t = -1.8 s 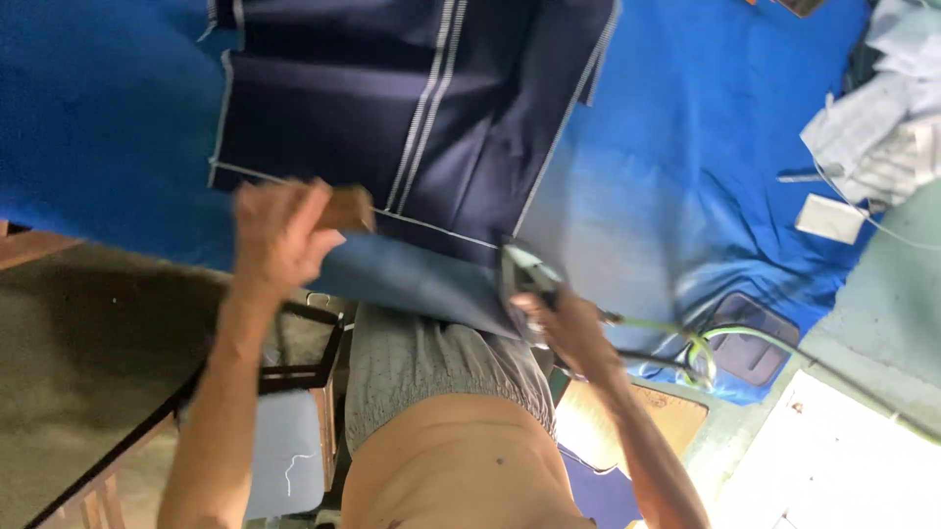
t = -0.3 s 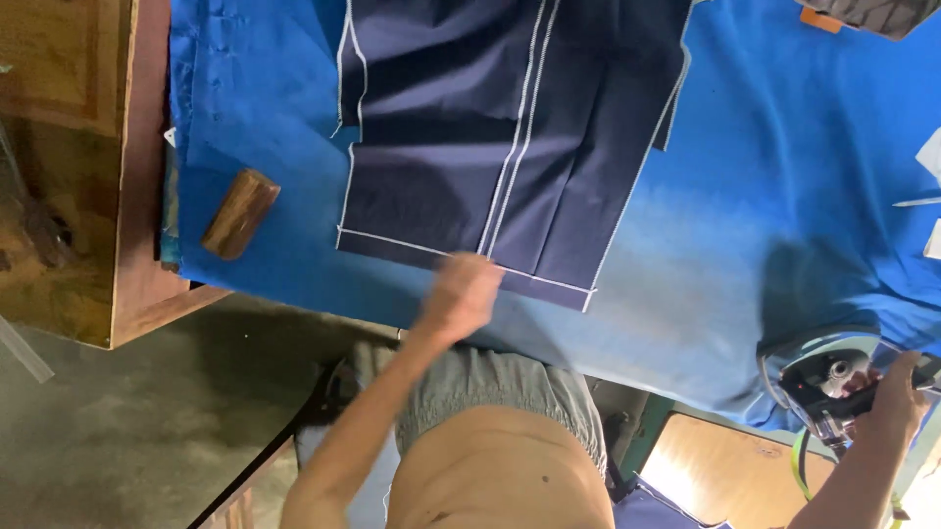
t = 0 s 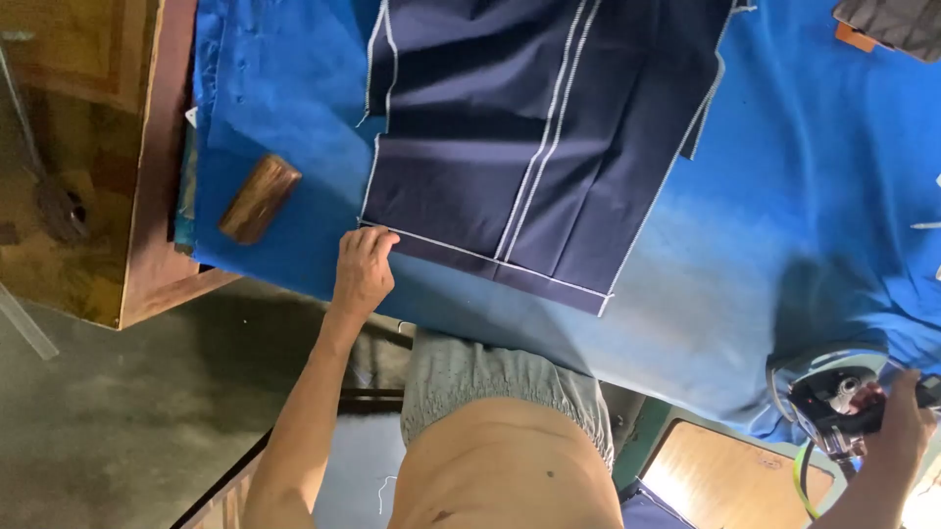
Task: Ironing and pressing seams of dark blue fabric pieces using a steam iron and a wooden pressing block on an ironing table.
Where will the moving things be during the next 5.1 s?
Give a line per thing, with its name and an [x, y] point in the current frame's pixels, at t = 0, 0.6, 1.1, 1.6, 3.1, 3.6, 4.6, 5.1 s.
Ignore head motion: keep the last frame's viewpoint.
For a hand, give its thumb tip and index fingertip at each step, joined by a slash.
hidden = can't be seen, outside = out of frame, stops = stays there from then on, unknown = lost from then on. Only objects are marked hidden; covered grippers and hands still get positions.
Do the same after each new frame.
steam iron: [838, 400] [663, 327] [462, 272] [436, 263] [420, 271] [709, 398] [858, 411] [867, 417]
wooden pressing block: [259, 198] [259, 198] [259, 198] [259, 198] [320, 196] [401, 262] [256, 213] [256, 213]
dark blue fabric garment: [537, 140] [517, 145] [506, 146] [510, 139] [537, 139] [537, 139] [456, 103] [377, 153]
left hand: [377, 246]/[396, 240] [382, 251]/[403, 244] [377, 253]/[404, 247] [358, 250]/[384, 246] [346, 220]/[321, 180] [408, 282]/[425, 253] [318, 279]/[323, 286] [533, 283]/[546, 251]
right hand: [914, 360]/[894, 387] [668, 314]/[685, 317] [432, 311]/[463, 284] [395, 300]/[435, 285] [379, 302]/[420, 289] [722, 370]/[722, 405] [917, 379]/[876, 401] [839, 289]/[836, 291]

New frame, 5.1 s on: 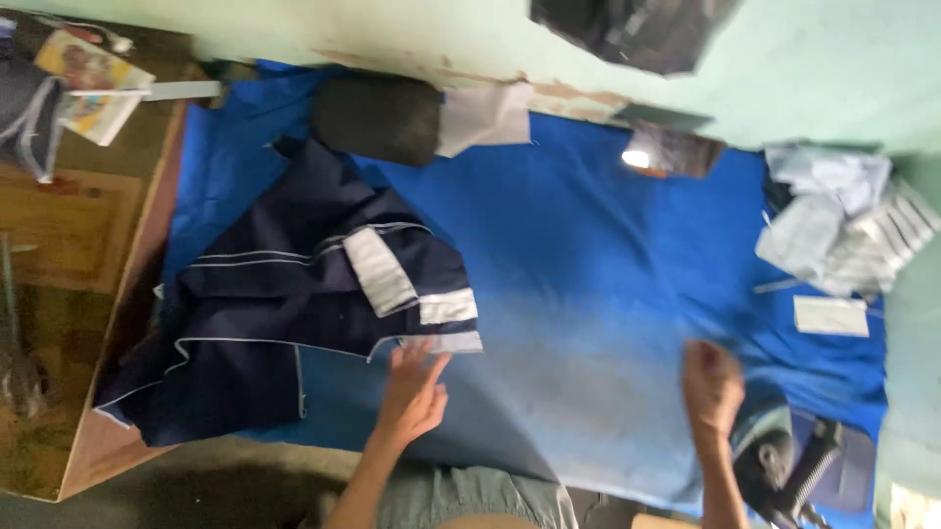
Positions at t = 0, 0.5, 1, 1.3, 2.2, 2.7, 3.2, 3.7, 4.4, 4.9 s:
dark blue fabric garment: [294, 294] [287, 293] [290, 292] [296, 294] [345, 323] [358, 338] [359, 336] [309, 321] [360, 319] [343, 243]
dark padded pressing cushion: [376, 118] [376, 118] [339, 124] [403, 141] [525, 393] stops
white cloth piece: [485, 118] [485, 118] [409, 122] [445, 103] [591, 359] [591, 359] [592, 421] [574, 407] [557, 151] [563, 176]
left hand: [438, 383]/[442, 352] [456, 329]/[451, 297] [453, 330]/[451, 300] [435, 321]/[438, 303] [363, 292]/[398, 283] [333, 324]/[366, 305] [317, 336]/[346, 313] [289, 316]/[244, 310] [291, 336]/[283, 368] unknown
right hand: [693, 345]/[698, 349] [458, 157]/[460, 166] [340, 110]/[356, 138] [437, 165]/[434, 165] [489, 363]/[530, 304] [507, 319]/[487, 314] [608, 313]/[587, 328] [581, 365]/[591, 396] [479, 364]/[515, 261] [675, 195]/[661, 181]

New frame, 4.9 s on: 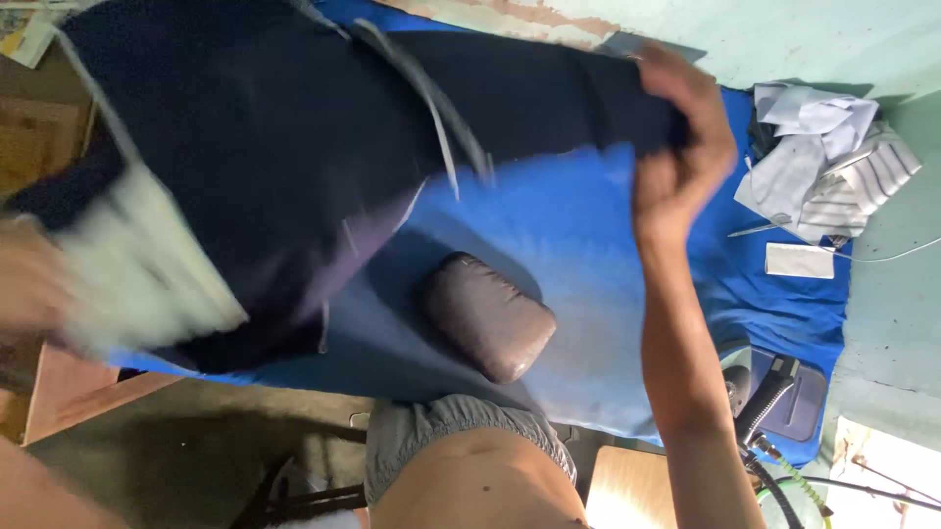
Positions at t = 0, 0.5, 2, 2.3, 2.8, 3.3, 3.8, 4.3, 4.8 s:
steam iron: [750, 389] [750, 389] [723, 395] [670, 408] [522, 360] [479, 301] [467, 281] [464, 285] [470, 289]
dark blue fabric garment: [294, 169] [409, 251] [432, 243] [414, 253] stops
white cloth piece: [514, 95] [512, 116] stops
right hand: [638, 108]/[625, 94] [600, 284]/[574, 267] [756, 361]/[746, 389] [671, 399]/[677, 394] [497, 376]/[523, 383] [454, 303]/[487, 321] [427, 271]/[466, 292] [424, 273]/[458, 287] [433, 270]/[478, 287]

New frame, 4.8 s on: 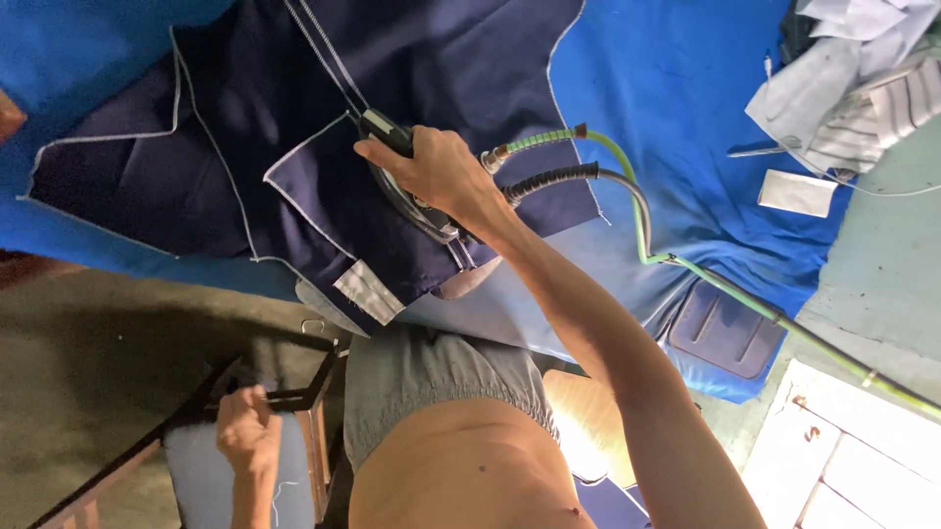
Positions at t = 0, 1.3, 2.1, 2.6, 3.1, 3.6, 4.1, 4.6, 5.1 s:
steam iron: [409, 176] [408, 182] [460, 262] [453, 233] [451, 211] [450, 216] [451, 204] [470, 266] [513, 305]
wooden pressing block: [9, 115] [9, 115] [9, 115] [9, 115] [9, 115] outside outside [391, 165] [409, 179]
dark blue fabric garment: [331, 147] [331, 147] [331, 147] [366, 121] [373, 135] stops
left hand: [257, 430]/[268, 406] [201, 484]/[196, 496] [364, 224]/[377, 200] [408, 157]/[385, 145] [252, 104]/[246, 97] [19, 139]/outside [20, 100]/outside [420, 215]/[462, 186] [439, 239]/[483, 216]
right hand: [358, 143]/[418, 173] [358, 148]/[414, 179] [431, 268]/[463, 282] [412, 217]/[445, 246] [431, 178]/[453, 218] [428, 185]/[451, 215] [436, 171]/[458, 207] [441, 278]/[471, 291] [496, 336]/[512, 339]

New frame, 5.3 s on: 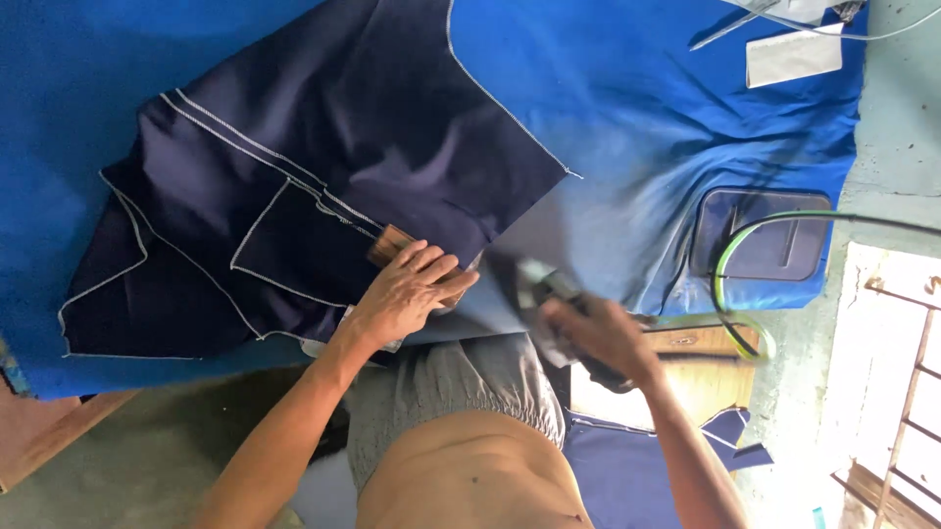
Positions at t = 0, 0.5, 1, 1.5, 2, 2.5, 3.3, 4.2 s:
steam iron: [559, 316] [641, 275] [635, 271] [635, 271] [633, 269] [433, 298] [352, 232] [349, 241]
wooden pressing block: [412, 262] [240, 203] [55, 255] stops
dark blue fabric garment: [316, 184] [316, 184] [335, 194] [349, 207] [347, 201] [351, 199] [360, 190] [352, 204]
left hand: [441, 301]/[471, 275] [283, 230]/[267, 203] [355, 324]/[340, 307] [408, 337]/[400, 325] [416, 295]/[418, 265] [373, 252]/[382, 231] [334, 184]/[322, 190] [195, 320]/[201, 310]
right hand: [546, 307]/[563, 329] [671, 231]/[674, 259] [482, 221]/[511, 194] [536, 267]/[554, 248] [646, 233]/[646, 262] [400, 305]/[440, 309] [315, 223]/[371, 242] [306, 204]/[363, 225]

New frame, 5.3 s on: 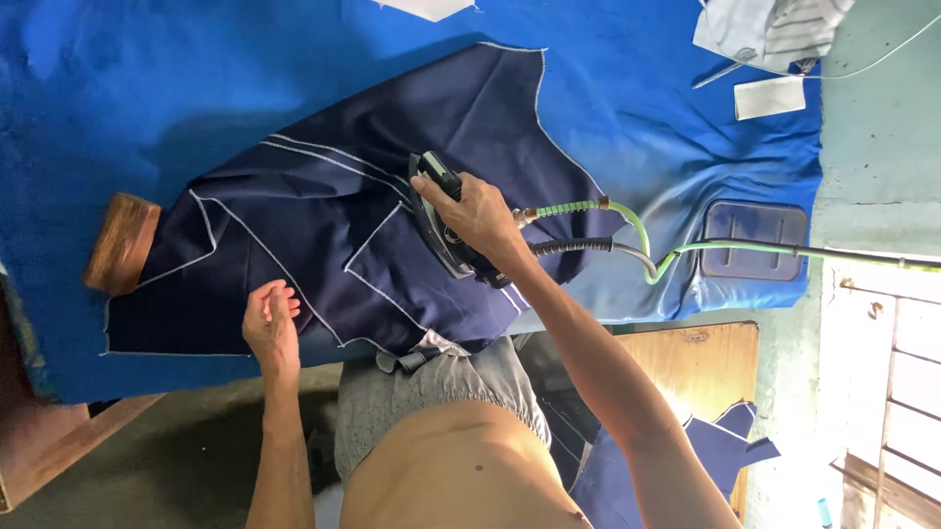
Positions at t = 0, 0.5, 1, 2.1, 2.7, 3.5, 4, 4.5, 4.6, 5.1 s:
steam iron: [448, 217] [432, 212] [428, 202] [541, 274] [751, 259] [742, 257] stops
wooden pressing block: [122, 244] [122, 244] [132, 223] [426, 208] [475, 253] [85, 195] [87, 231] stops
dark blue fabric garment: [375, 206] [375, 206] [375, 206] [375, 206] [375, 206] [375, 206] [392, 226] [362, 214] [392, 216] [382, 167]
left hand: [276, 290]/[281, 284] [137, 257]/[134, 246] [163, 219]/[95, 204] [433, 240]/[458, 199] [467, 270]/[508, 254] [127, 199]/[77, 186] [345, 364]/[348, 366] [265, 334]/[255, 324] [247, 353]/[243, 348] [441, 307]/[436, 316]
right hand: [414, 179]/[447, 211] [416, 176]/[450, 209] [420, 176]/[453, 208] [510, 309]/[532, 305] [800, 222]/[770, 257] [577, 306]/[574, 305] [549, 275]/[554, 295] [610, 192]/[582, 194] [645, 129]/[621, 141] [652, 204]/[663, 196]

